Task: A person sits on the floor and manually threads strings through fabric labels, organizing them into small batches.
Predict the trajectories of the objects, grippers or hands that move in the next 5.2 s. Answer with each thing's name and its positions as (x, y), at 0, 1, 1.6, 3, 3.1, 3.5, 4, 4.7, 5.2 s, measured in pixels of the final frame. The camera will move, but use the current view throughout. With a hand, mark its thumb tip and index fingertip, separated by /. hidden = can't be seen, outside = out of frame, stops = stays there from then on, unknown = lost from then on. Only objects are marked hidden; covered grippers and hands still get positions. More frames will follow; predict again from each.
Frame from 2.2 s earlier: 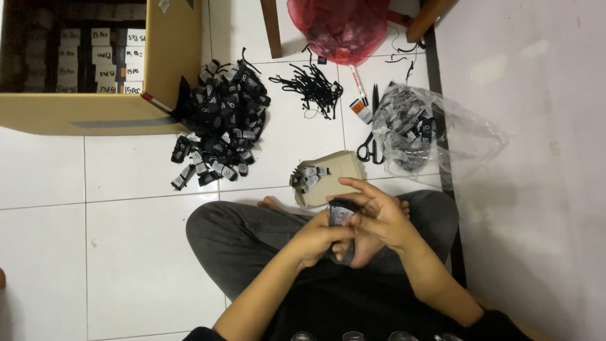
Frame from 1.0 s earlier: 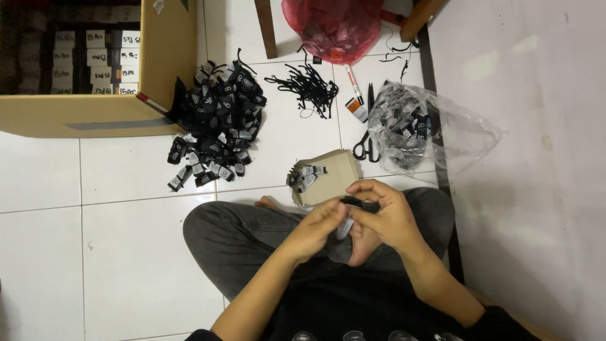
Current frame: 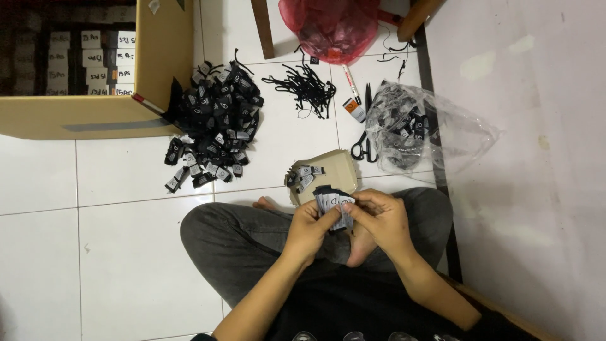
stack of black and grey fabric labels: (334, 207) (333, 207) (335, 207) (343, 212) (343, 211) (341, 213) (337, 222) (333, 218) (336, 223)
left hand: (343, 204)/(345, 208) (338, 202)/(341, 205) (333, 202)/(336, 206) (338, 199)/(344, 209) (329, 198)/(340, 211) (334, 205)/(342, 212) (336, 214)/(339, 226) (344, 214)/(346, 222) (345, 223)/(346, 235)
right hand: (342, 207)/(348, 198) (343, 204)/(347, 198) (348, 201)/(349, 193) (340, 209)/(343, 201) (342, 208)/(344, 200) (335, 216)/(343, 186) (328, 222)/(337, 187) (343, 213)/(336, 193) (342, 212)/(332, 201)

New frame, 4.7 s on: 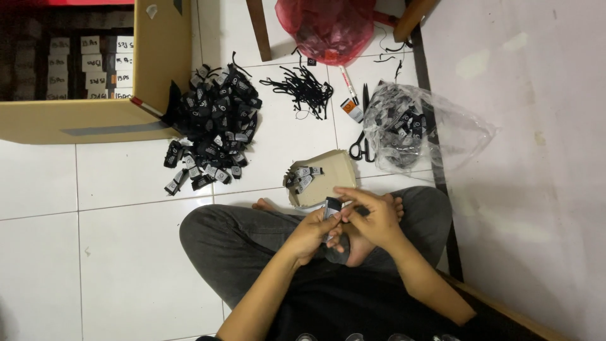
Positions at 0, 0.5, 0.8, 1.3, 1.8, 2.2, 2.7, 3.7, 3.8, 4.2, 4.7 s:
stack of black and grey fabric labels: (331, 216) (334, 221) (332, 230) (332, 217) (332, 219) (332, 220) (333, 222) (337, 228) (338, 224) (343, 221) (335, 219)
left hand: (343, 212)/(344, 220) (343, 221)/(344, 233) (347, 222)/(348, 231) (327, 203)/(343, 222) (322, 203)/(341, 224) (323, 204)/(343, 224) (324, 206)/(342, 220) (347, 231)/(348, 234) (345, 227)/(347, 234) (345, 229)/(346, 238) (346, 225)/(346, 214)
right hand: (341, 210)/(334, 191) (340, 210)/(330, 199) (337, 215)/(327, 207) (339, 213)/(334, 203) (340, 213)/(336, 210) (341, 209)/(336, 205) (339, 210)/(329, 200) (334, 222)/(335, 214) (337, 215)/(338, 208) (340, 227)/(332, 189) (338, 219)/(328, 197)

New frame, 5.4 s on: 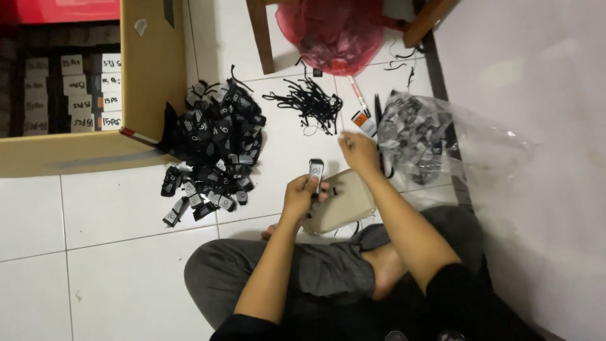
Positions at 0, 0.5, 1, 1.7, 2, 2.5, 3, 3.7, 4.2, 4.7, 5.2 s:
stack of black and grey fabric labels: (315, 177) (314, 178) (311, 176) (334, 210) (336, 209) (332, 214) (330, 215) (329, 209) (328, 201) (320, 204) (320, 211)
short black string: hidden (334, 135) (327, 179) (334, 204) (335, 203) (330, 203) (329, 205) (329, 201) (328, 195) (321, 194) (321, 201)
left hand: (317, 179)/(322, 179) (313, 179)/(320, 179) (316, 178)/(321, 175) (336, 208)/(338, 211) (339, 209)/(343, 208) (330, 209)/(332, 202) (325, 204)/(324, 214) (332, 208)/(329, 202) (327, 203)/(324, 198) (321, 203)/(323, 202) (316, 200)/(317, 202)
right hand: (339, 136)/(339, 134) (339, 136)/(339, 134) (334, 181)/(332, 176) (332, 202)/(332, 202) (335, 197)/(333, 200) (332, 204)/(332, 202) (327, 213)/(329, 212) (328, 203)/(329, 199) (332, 201)/(332, 197) (330, 204)/(329, 210) (331, 204)/(325, 210)

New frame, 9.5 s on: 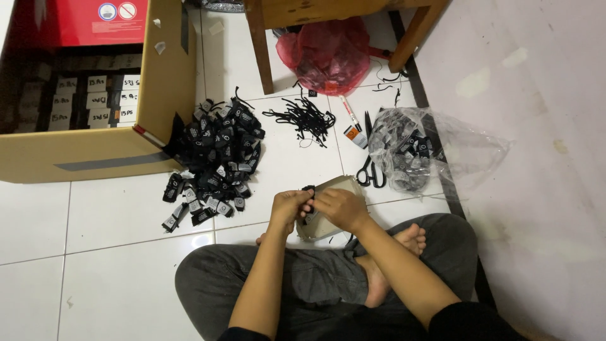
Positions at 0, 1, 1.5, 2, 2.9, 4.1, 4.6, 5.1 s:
stack of black and grey fabric labels: (307, 201) (314, 209) (319, 206) (320, 204) (320, 205) (318, 199) stops
short black string: (312, 197) (314, 200) (321, 197) (319, 193) (318, 196) (320, 191) stops
left hand: (311, 195)/(311, 198) (312, 201)/(313, 198) (321, 199)/(321, 194) (320, 194)/(322, 190) (318, 195)/(319, 196) (319, 190)/(321, 188) stops
right hand: (320, 204)/(316, 204) (322, 198)/(316, 204) (327, 190)/(331, 200) (319, 193)/(330, 191) (325, 189)/(319, 193) (324, 188)/(325, 189) (324, 191)/(323, 190) (328, 190)/(330, 192)

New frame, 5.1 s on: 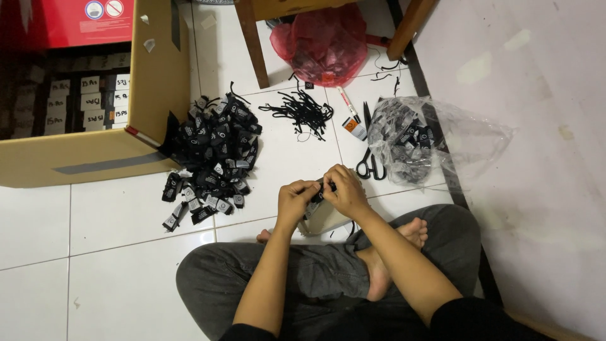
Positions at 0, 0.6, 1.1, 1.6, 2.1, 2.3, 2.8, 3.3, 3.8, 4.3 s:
stack of black and grey fabric labels: (318, 194) (317, 190) (316, 184) (316, 182) (316, 185) (316, 187) (317, 185) (316, 184) (316, 179) (317, 178)
left hand: (320, 186)/(321, 183) (317, 183)/(316, 181) (317, 185)/(316, 180) (318, 183)/(314, 180) (313, 180)/(313, 183) (316, 179)/(314, 182) (311, 179)/(314, 184) (314, 181)/(313, 182) (311, 184)/(308, 183) (309, 178)/(305, 175)
right hand: (326, 184)/(327, 186) (328, 185)/(329, 185) (321, 181)/(319, 178) (324, 181)/(329, 165) (314, 196)/(315, 174) (317, 194)/(317, 179) (323, 183)/(323, 175) (322, 183)/(323, 170) stops

